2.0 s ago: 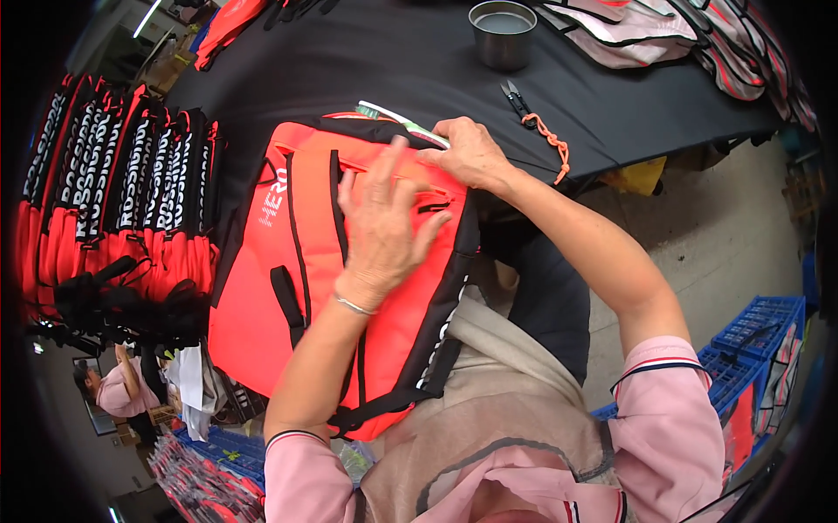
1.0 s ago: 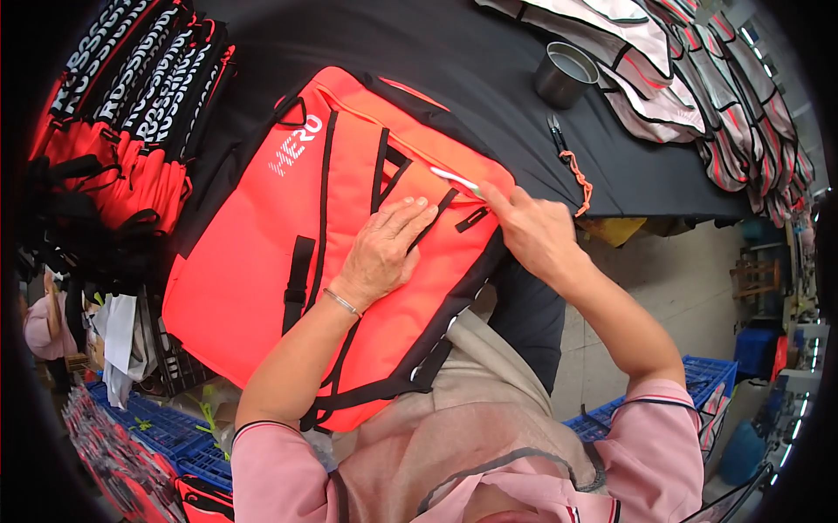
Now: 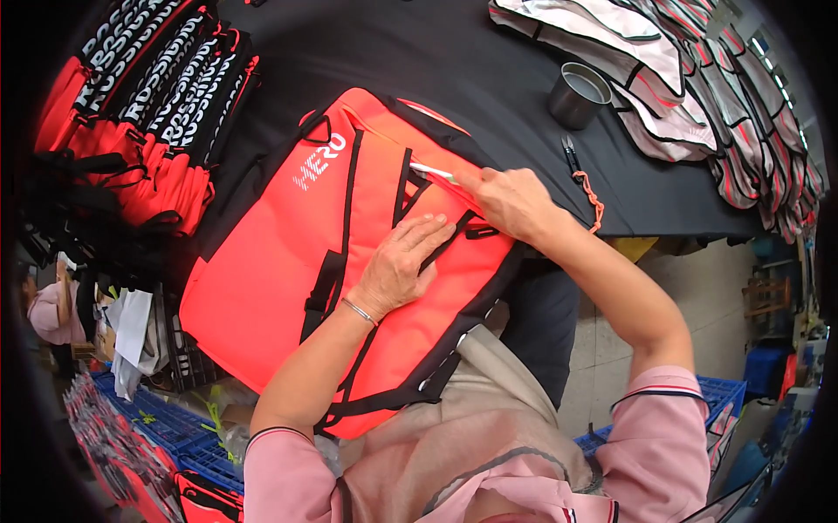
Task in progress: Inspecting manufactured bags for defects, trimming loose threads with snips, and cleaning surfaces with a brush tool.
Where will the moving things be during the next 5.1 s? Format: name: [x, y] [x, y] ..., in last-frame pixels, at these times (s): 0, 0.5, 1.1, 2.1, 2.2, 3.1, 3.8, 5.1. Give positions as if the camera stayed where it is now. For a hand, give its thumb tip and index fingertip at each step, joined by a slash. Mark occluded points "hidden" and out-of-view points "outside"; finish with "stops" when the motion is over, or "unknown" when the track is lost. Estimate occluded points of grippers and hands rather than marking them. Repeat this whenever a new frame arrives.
neon red HERO backpack: [354, 259] [346, 261] [342, 262] [341, 262] [341, 262] [347, 265] [361, 263] [351, 277]
white and green toothbrush: [456, 179] [513, 221] [398, 151] [436, 167] [443, 173] [408, 150] [514, 210] [639, 174]
left hand: [425, 261]/[449, 225] [399, 173]/[406, 133] [376, 203]/[379, 172] [359, 198]/[377, 174] [359, 197]/[377, 173] [357, 190]/[373, 170] [353, 185]/[371, 165] [199, 272]/[202, 284]
right hand: [485, 201]/[472, 181] [552, 246]/[527, 214] [430, 167]/[409, 145] [456, 173]/[445, 159] [465, 178]/[454, 163] [433, 158]/[429, 150] [543, 225]/[524, 205] [553, 267]/[549, 282]

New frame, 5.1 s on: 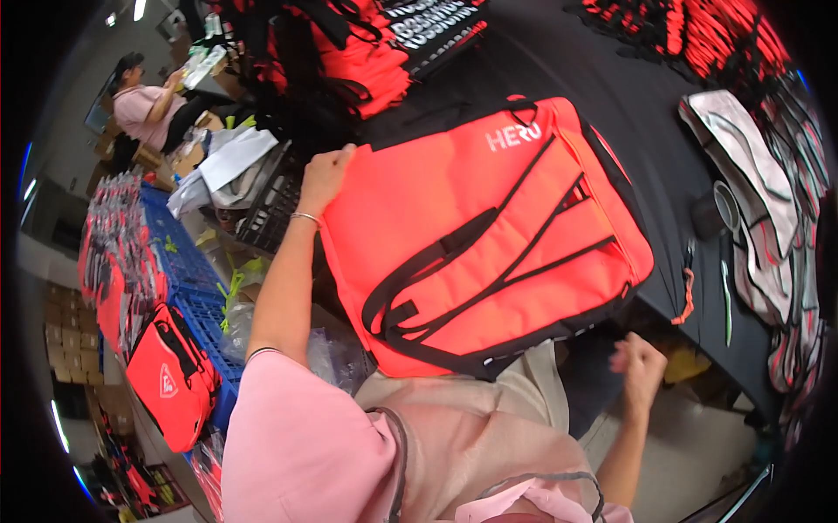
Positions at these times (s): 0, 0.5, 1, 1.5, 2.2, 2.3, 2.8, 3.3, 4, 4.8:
neon red HERO backpack: [478, 242] [505, 250] [560, 95] [569, 157] [539, 188] [540, 186] [544, 186] [544, 185] [542, 185] [556, 176]
left hand: [356, 150]/[345, 163] [354, 164]/[344, 195] [386, 139]/[400, 164] [404, 122]/[398, 147] [424, 204]/[411, 182] [431, 212]/[426, 193] [444, 214]/[444, 205] [445, 216]/[448, 206] [448, 213]/[453, 205] [450, 167]/[451, 162]
right hand: [635, 333]/[623, 344] [618, 281]/[623, 262] [812, 190]/[792, 196] [714, 156]/[706, 159] [655, 255]/[671, 232] [640, 270]/[655, 229] [594, 229]/[629, 204] [592, 233]/[621, 210] [593, 228]/[621, 207] [626, 224]/[654, 214]

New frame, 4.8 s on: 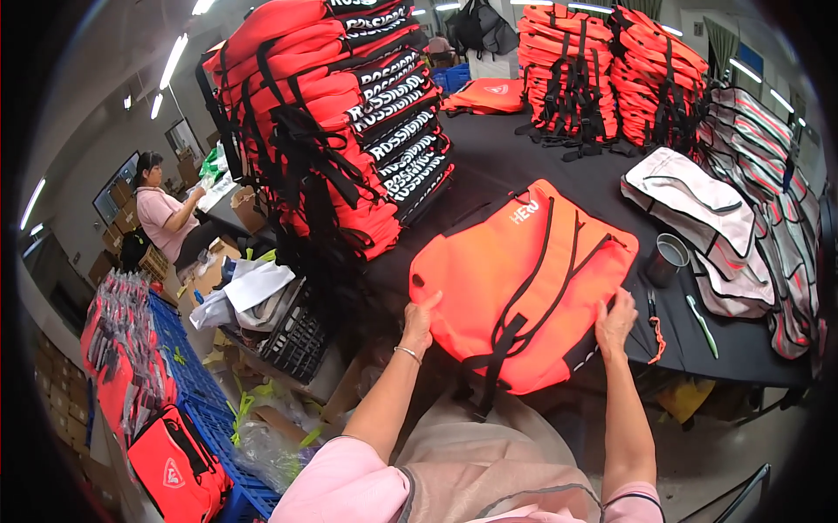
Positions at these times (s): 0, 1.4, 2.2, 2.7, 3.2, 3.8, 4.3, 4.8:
neon red HERO backpack: [526, 285] [513, 162] outside [301, 23] hidden hidden hidden hidden
pale pink inside-out bag with black trim: [694, 199] [694, 199] [694, 199] [694, 199] [694, 199] [688, 208] [634, 127] [514, 145]
left hand: [442, 294]/[442, 290] [473, 65]/[466, 67] [179, 15]/[176, 36] [213, 40]/[227, 40] [229, 166]/[222, 168] [435, 309]/[436, 299] [469, 300]/[473, 280] [446, 235]/[459, 212]
right hand: [594, 306]/[617, 288] [611, 239]/[623, 238] outside outside [523, 168]/[526, 165] [680, 224]/[677, 227] [628, 100]/[627, 107] [559, 87]/[555, 95]

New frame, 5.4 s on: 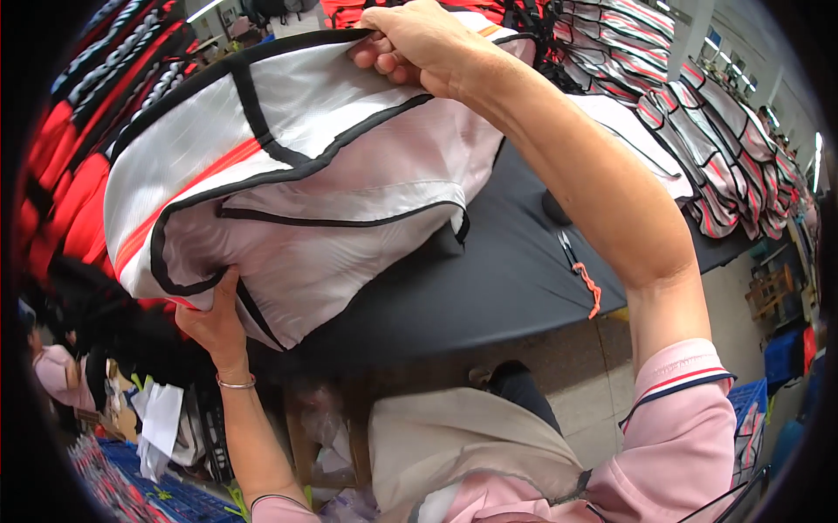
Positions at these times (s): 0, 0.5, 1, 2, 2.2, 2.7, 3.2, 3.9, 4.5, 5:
black thread snips with orange cord: [568, 250] [568, 250] [544, 286] [467, 382] [439, 364] [433, 374] [438, 348] [428, 392] [433, 363] [458, 374]
pale pink inside-out bag with black trim: [314, 183] [391, 350] [422, 340] [409, 358] [381, 386] [375, 399] [379, 391] [366, 390] [360, 380] [362, 375]
left hand: [233, 270]/[211, 264] [457, 425]/[471, 406] [408, 408]/[431, 394] [448, 383]/[445, 365] [442, 384]/[433, 364] [441, 382]/[445, 355] [452, 368]/[451, 378] [414, 381]/[420, 386] [429, 368]/[432, 351] [432, 375]/[428, 363]
right hand: [356, 25]/[353, 43] [509, 219]/[522, 234] [539, 244]/[543, 251] [466, 388]/[462, 361] [436, 369]/[437, 352] [441, 376]/[443, 351] [459, 347]/[451, 338] [431, 405]/[444, 368] [433, 370]/[437, 357] [458, 367]/[453, 360]

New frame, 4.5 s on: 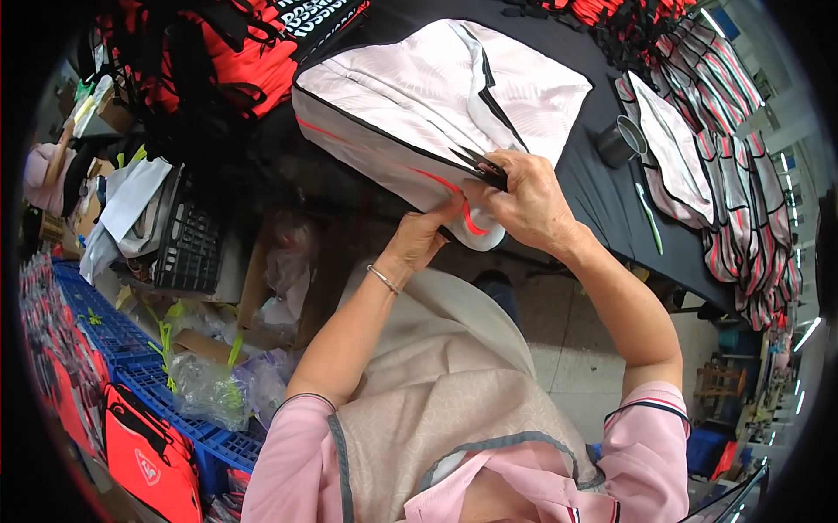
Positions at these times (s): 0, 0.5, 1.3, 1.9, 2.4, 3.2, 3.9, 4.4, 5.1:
black thread snips with orange cord: [487, 170] [502, 195] [621, 83] [610, 118] [509, 250] [464, 186] [462, 194] [475, 165] [499, 214]
pale pink inside-out bag with black trim: [439, 120] [437, 124] [472, 119] [459, 125] [448, 137] [490, 164] [490, 167] [495, 176] [494, 177]
left hand: [460, 197]/[465, 189] [459, 207]/[457, 197] [430, 246]/[427, 238] [316, 153]/[306, 151] [298, 163]/[350, 161] [422, 207]/[422, 189] [419, 209]/[419, 191] [444, 233]/[441, 222] unknown
right hand: [476, 187]/[484, 178] [499, 197]/[497, 188] [599, 89]/[610, 89] [587, 132]/[576, 119] [497, 250]/[494, 216] [470, 206]/[478, 190] [469, 204]/[477, 195] [476, 173]/[472, 172] [495, 233]/[505, 217]

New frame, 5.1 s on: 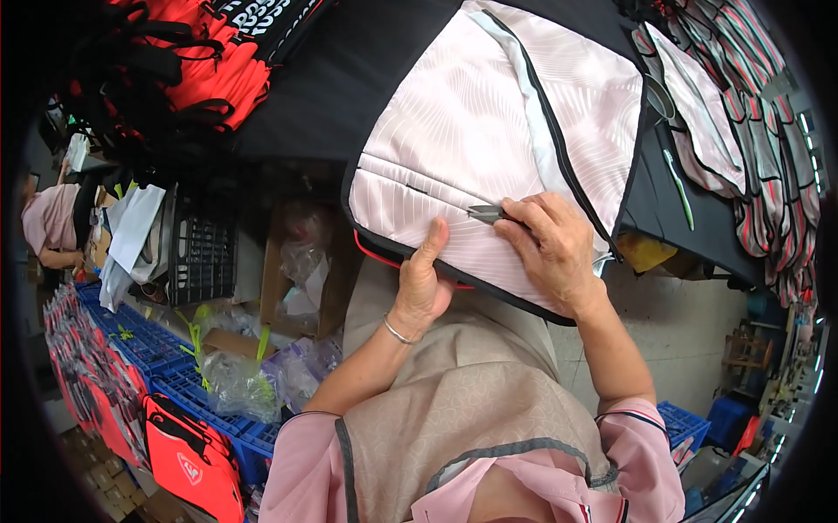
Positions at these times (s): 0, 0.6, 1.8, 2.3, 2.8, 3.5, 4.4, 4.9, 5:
black thread snips with orange cord: [499, 214] [496, 212] [495, 217] [530, 222] [527, 239] [530, 238] [568, 260] stops
right hand: [501, 227]/[511, 209] [502, 225]/[509, 208] [498, 225]/[515, 211] [523, 230]/[531, 218] [521, 251]/[539, 233] [525, 249]/[542, 240] [562, 270]/[581, 257] stops

